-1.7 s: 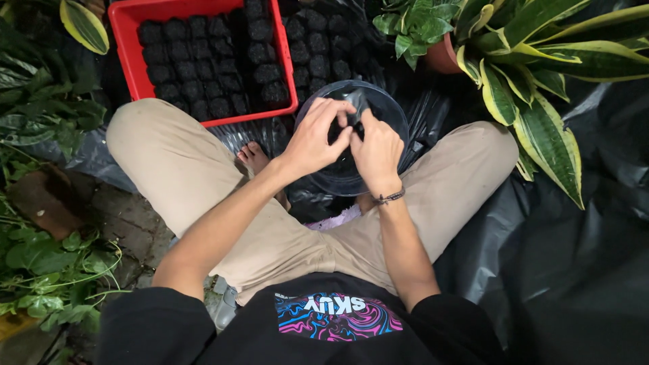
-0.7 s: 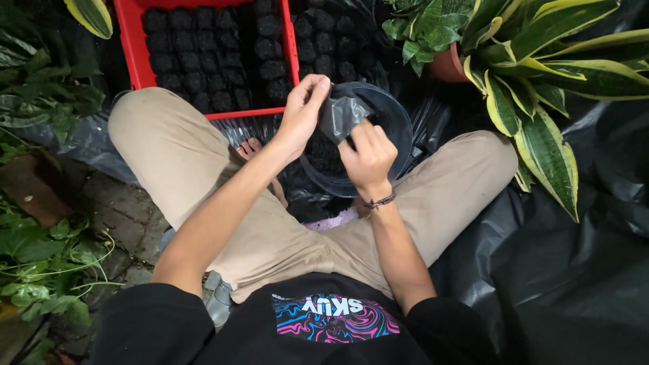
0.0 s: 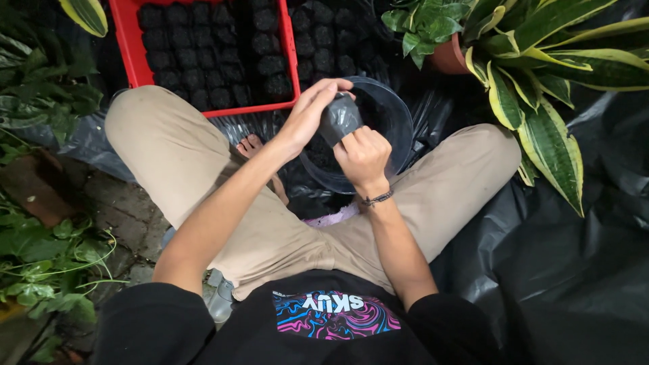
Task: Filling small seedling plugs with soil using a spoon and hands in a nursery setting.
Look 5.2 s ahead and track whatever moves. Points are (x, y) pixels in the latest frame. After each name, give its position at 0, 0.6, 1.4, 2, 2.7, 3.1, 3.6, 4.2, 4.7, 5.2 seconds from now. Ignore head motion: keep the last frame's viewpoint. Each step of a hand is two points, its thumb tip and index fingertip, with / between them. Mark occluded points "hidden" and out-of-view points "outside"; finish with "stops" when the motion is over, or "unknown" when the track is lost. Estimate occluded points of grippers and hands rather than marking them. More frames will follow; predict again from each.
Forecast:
small black plastic seedling bag: (340, 119) (346, 117) (343, 114) (347, 118) (332, 110) (336, 112) (341, 116) (333, 106) (337, 104) (339, 104)
left hand: (336, 86)/(354, 87) (327, 83)/(347, 72) (333, 86)/(351, 78) (340, 92)/(363, 89) (327, 85)/(343, 78) (327, 86)/(340, 84) (333, 92)/(346, 91) (318, 83)/(334, 79) (320, 81)/(334, 80) (319, 84)/(324, 85)
right hand: (347, 136)/(344, 142) (349, 136)/(345, 131) (356, 132)/(349, 138) (346, 134)/(344, 140) (339, 122)/(339, 123) (359, 120)/(359, 108) (359, 123)/(359, 110) (333, 123)/(335, 120) (335, 122)/(343, 122) (333, 128)/(348, 123)

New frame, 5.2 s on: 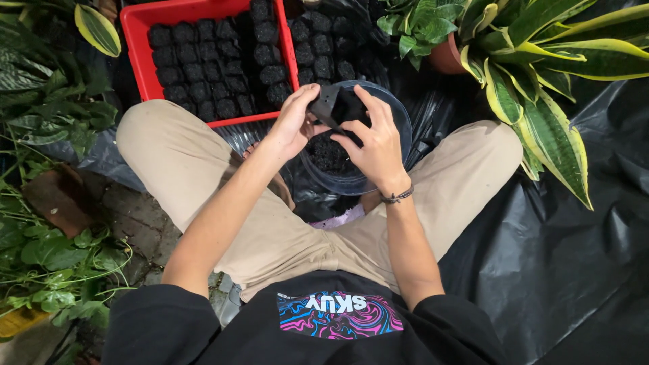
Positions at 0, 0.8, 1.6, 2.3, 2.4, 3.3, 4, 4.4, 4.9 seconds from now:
small black plastic seedling bag: (336, 107) (349, 110) (336, 109) (331, 103) (330, 103) (326, 100) (350, 124) (353, 124) (347, 118)
metal spoon: hidden hidden hidden hidden hidden (357, 137) (398, 137) (385, 131) (381, 130)
left hand: (316, 89)/(322, 90) (338, 149)/(350, 81) (351, 127)/(346, 87) (346, 124)/(340, 77) (346, 130)/(337, 76) (334, 121)/(330, 80) (345, 137)/(358, 103) (363, 150)/(364, 108) (357, 140)/(355, 103)
right hand: (330, 130)/(344, 124) (356, 123)/(360, 120) (335, 160)/(346, 156) (362, 145)/(366, 145) (354, 139)/(358, 141) (375, 137)/(369, 139) (417, 136)/(416, 145) (378, 128)/(378, 128) (391, 130)/(386, 130)

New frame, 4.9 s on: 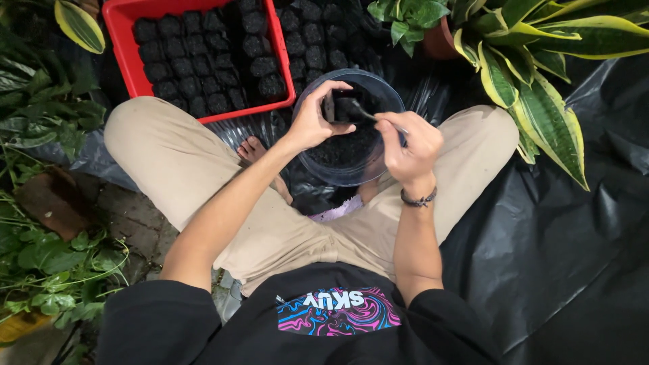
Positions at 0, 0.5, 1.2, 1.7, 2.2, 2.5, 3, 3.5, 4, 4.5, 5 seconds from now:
small black plastic seedling bag: (340, 106) (339, 106) (341, 108) (343, 110) (340, 109) (337, 104) (330, 89) (330, 102) (327, 101) (323, 93) (330, 102)
metal spoon: (372, 118) (385, 110) (379, 113) (382, 107) (386, 105) (393, 105) (391, 106) (346, 121) (356, 116) (369, 111) (396, 106)
left hand: (350, 130)/(347, 91) (353, 129)/(351, 87) (353, 135)/(348, 91) (351, 135)/(355, 80) (351, 138)/(355, 75) (352, 130)/(348, 74) (342, 119)/(330, 67) (345, 125)/(332, 69) (337, 125)/(330, 65) (327, 121)/(321, 54) (328, 123)/(337, 65)
right hand: (383, 117)/(377, 117) (408, 105)/(395, 106) (400, 105)/(390, 107) (406, 99)/(394, 101) (415, 97)/(402, 99) (427, 101)/(415, 101) (416, 98)/(410, 95) (352, 122)/(357, 123) (340, 127)/(331, 130) (389, 101)/(379, 103) (428, 98)/(417, 99)

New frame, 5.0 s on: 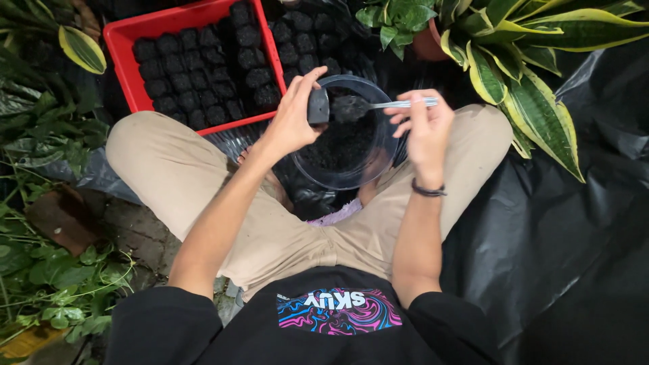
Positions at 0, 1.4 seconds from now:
small black plastic seedling bag: (320, 105) (334, 117)
left hand: (320, 126)/(324, 69) (336, 148)/(341, 78)
right hand: (415, 96)/(405, 97) (409, 99)/(393, 106)

